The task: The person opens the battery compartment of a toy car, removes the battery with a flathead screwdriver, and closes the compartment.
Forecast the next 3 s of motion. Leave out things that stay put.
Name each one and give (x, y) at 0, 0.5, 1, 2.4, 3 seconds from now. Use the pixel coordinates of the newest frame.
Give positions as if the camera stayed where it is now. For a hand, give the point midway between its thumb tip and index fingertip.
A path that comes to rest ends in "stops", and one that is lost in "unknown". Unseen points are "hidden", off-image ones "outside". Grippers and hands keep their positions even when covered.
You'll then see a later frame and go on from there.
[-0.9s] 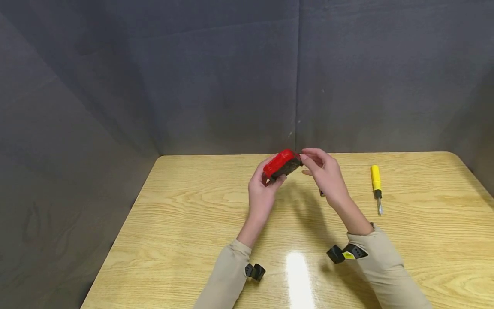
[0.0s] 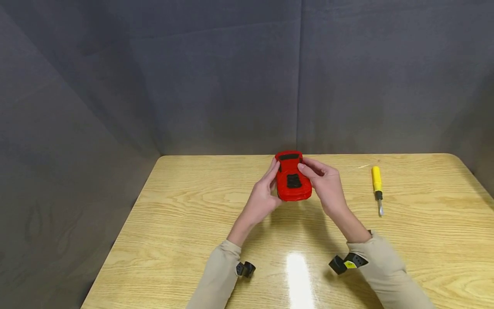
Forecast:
red toy car: (292, 176) (290, 182) (290, 187) (290, 195) (289, 195)
left hand: (280, 177) (289, 184) (289, 187) (290, 196) (289, 197)
right hand: (299, 161) (297, 167) (295, 173) (293, 184) (293, 184)

